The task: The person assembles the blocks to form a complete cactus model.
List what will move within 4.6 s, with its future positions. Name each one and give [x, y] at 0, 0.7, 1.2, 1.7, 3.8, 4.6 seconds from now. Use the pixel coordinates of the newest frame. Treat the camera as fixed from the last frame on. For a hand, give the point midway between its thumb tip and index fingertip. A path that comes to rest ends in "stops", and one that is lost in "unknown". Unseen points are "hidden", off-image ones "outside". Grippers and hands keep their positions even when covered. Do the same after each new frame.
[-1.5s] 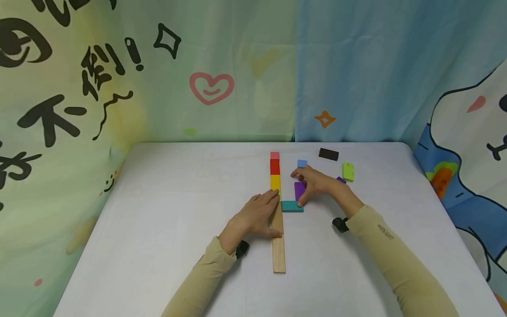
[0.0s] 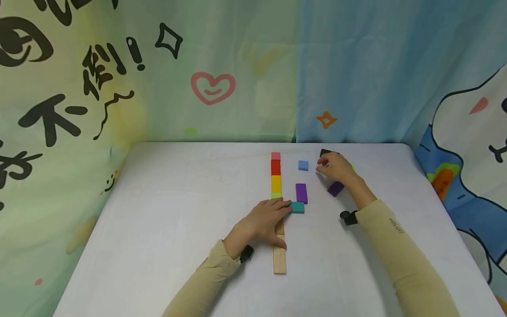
purple rectangular block: [336, 188] [336, 188] [312, 175] [305, 160] [299, 174] [300, 174]
right hand: [322, 167] [341, 188] [316, 172] [312, 158] [304, 172] [311, 163]

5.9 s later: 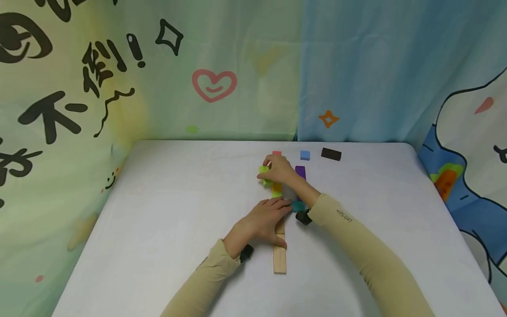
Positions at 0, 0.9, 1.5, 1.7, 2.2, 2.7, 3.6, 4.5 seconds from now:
dark brown rectangular block: [331, 154] [331, 154] [326, 152] [324, 149] [266, 158] [255, 164] stops
small light blue square block: [305, 155] [305, 155] [305, 155] [305, 155] [305, 155] [287, 160] [254, 170] [251, 182]
right hand: [269, 171] [268, 164] [326, 151] [327, 149] [274, 157] [287, 150] [258, 168] [301, 180]

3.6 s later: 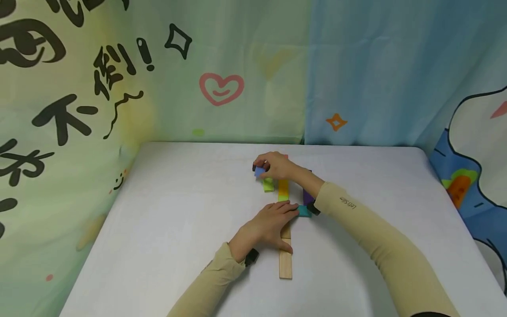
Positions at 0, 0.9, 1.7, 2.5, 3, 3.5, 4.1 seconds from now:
small light blue square block: [260, 173] [262, 188] stops
right hand: [265, 171] [308, 184] [308, 177] [290, 165] [291, 165] [296, 166] [313, 190]

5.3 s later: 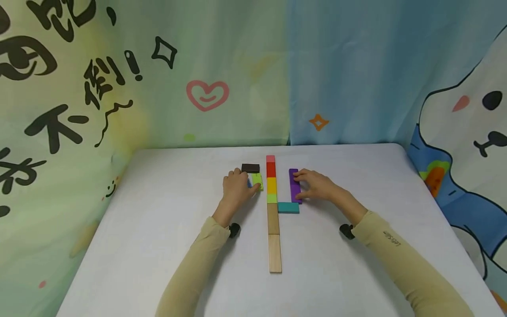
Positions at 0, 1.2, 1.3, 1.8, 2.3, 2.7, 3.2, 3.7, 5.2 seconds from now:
lime green rectangular block: [257, 181] [258, 199] [258, 199] [258, 196] [259, 192] stops
left hand: [260, 183] [261, 199] [261, 198] [261, 194] [262, 191] [263, 191] [263, 190] [254, 170] [259, 177]

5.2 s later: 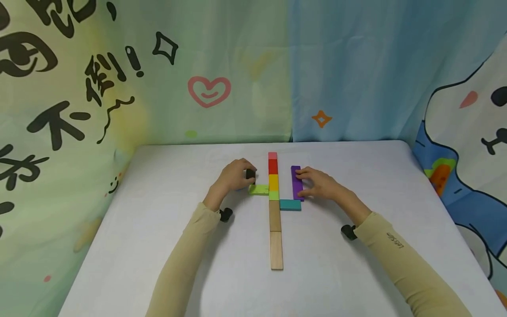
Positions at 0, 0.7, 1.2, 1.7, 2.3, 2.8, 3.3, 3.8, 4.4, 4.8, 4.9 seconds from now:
small light blue square block: hidden hidden hidden hidden hidden [237, 183] [237, 188] [243, 156] [250, 162] stops
left hand: [261, 175] [259, 187] [259, 187] [259, 188] [259, 188] [249, 184] [244, 186] [248, 155] [255, 158] stops

